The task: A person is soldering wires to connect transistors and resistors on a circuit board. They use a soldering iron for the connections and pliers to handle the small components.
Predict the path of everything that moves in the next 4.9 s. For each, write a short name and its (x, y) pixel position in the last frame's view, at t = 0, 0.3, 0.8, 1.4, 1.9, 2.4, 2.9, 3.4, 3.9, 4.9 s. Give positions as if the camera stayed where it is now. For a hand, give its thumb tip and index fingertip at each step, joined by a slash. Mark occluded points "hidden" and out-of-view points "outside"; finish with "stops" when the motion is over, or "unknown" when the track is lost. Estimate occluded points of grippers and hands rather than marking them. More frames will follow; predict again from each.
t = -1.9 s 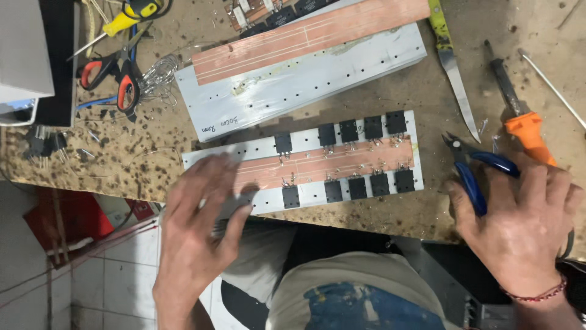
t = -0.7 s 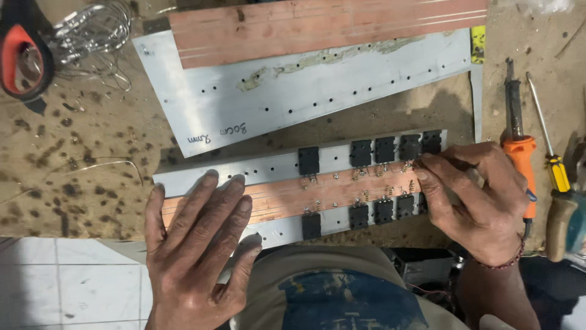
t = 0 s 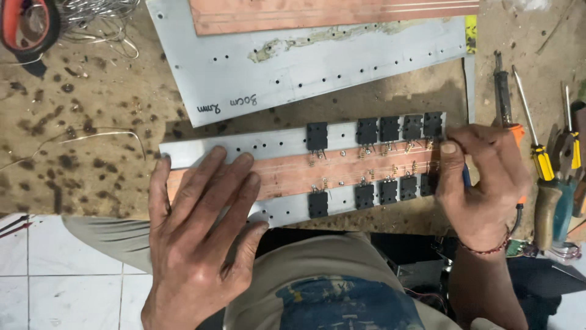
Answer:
copper circuit board strip with black transistors: (313, 172) (330, 179) (381, 216) (464, 312) outside outside outside outside (370, 324) outside
left hand: (264, 221)/(259, 181) (253, 216)/(227, 172) (263, 286)/(201, 257) outside outside/(342, 266) outside outside outside (375, 321)/(383, 319) (377, 325)/outside
right hand: (446, 144)/(446, 134) (437, 163)/(448, 141) (448, 183)/(460, 155) (493, 258)/(494, 244) (388, 295)/(403, 305) (384, 325)/(388, 306) (426, 302)/(420, 302) (443, 329)/(413, 327) (439, 322)/(413, 319) outside/(442, 299)

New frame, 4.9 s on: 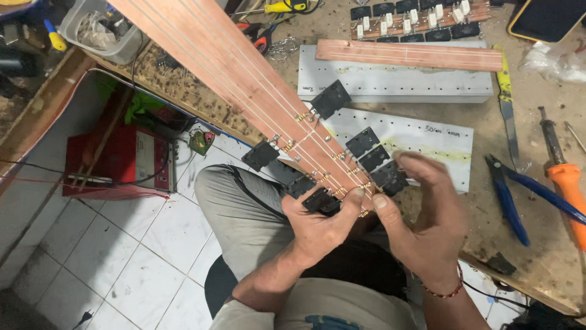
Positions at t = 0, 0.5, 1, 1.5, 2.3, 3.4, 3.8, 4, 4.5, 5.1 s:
copper circuit board strip with black transistors: (288, 126) (286, 140) (372, 141) (342, 147) (387, 153) (384, 154) (385, 154) (384, 154) stops
left hand: (357, 188)/(356, 196) (366, 191)/(366, 191) (430, 217)/(428, 185) (462, 169)/(478, 142) (469, 134)/(475, 137) (463, 133)/(472, 135) (479, 131)/(488, 139) (477, 132)/(486, 140) (471, 130)/(480, 138) (467, 133)/(480, 139)
right hand: (382, 195)/(401, 163) (385, 194)/(395, 161) (449, 174)/(466, 144) (449, 184)/(485, 145) (451, 168)/(480, 137) (447, 176)/(473, 149) (448, 171)/(453, 161) (445, 169)/(451, 160) stops

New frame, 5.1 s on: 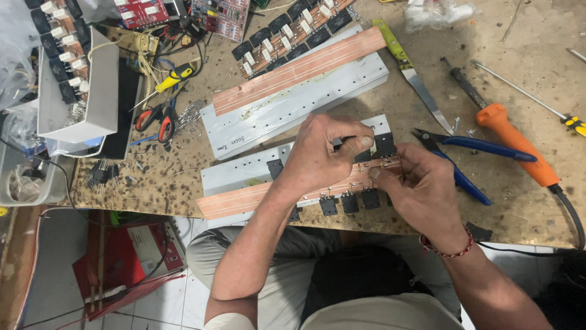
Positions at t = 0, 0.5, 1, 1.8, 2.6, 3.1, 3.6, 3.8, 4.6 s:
copper circuit board strip with black transistors: (305, 191) (305, 192) (308, 193) (292, 182) (283, 178) (287, 179) (288, 178) (292, 179) (295, 176)
left hand: (367, 138)/(379, 140) (367, 137)/(380, 142) (367, 140)/(379, 142) (330, 125)/(324, 132) (226, 227)/(217, 192) (219, 214)/(215, 184) (278, 157)/(317, 149) (298, 156)/(330, 150) (298, 151)/(333, 148)
right hand: (374, 171)/(374, 160) (377, 172)/(377, 160) (379, 170)/(384, 159) (401, 149)/(397, 129) (397, 160)/(366, 144) (391, 166)/(375, 156) (383, 166)/(373, 152) (387, 166)/(378, 152) (387, 165)/(378, 153)

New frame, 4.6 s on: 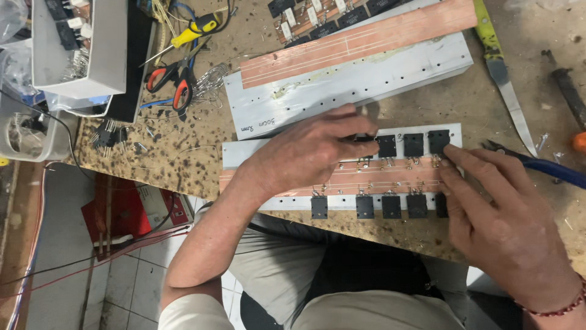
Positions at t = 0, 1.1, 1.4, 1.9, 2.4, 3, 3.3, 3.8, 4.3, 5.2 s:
copper circuit board strip with black transistors: (330, 178) (327, 177) (327, 178) (325, 182) (329, 183) (326, 191) (326, 192) (325, 184) (324, 180) (329, 174)
left hand: (336, 147)/(382, 151) (341, 142)/(377, 148) (309, 143)/(355, 138) (246, 188)/(219, 165) (241, 191)/(208, 171) (227, 189)/(196, 168) (226, 189)/(204, 175) (224, 186)/(229, 169) (225, 183)/(228, 166) (243, 181)/(222, 154)
right hand: (448, 186)/(440, 170) (445, 191)/(438, 170) (453, 185)/(448, 165) (463, 180)/(465, 170) (471, 185)/(461, 169) (475, 187)/(466, 181) (477, 186)/(469, 181) (485, 156)/(479, 139) (458, 169)/(453, 158) (465, 164)/(456, 149)

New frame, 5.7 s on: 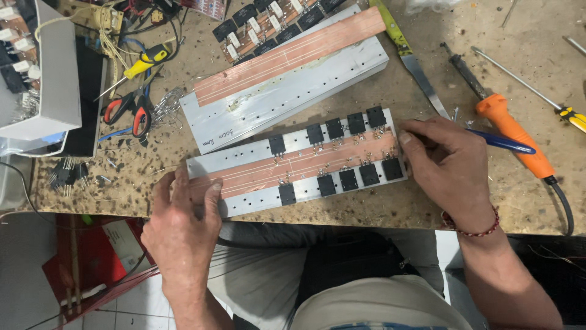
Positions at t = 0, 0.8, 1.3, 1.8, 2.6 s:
copper circuit board strip with black transistors: (289, 168) (297, 172) (290, 132) (291, 126) (396, 154)
left hand: (218, 185)/(182, 167) (241, 219)/(239, 181) (202, 207)/(218, 194) (223, 211)/(238, 197) (316, 238)/(320, 214)
right hand: (407, 135)/(397, 128) (405, 167)/(399, 146) (433, 161)/(427, 147) (408, 178)/(409, 164) (383, 172)/(404, 172)

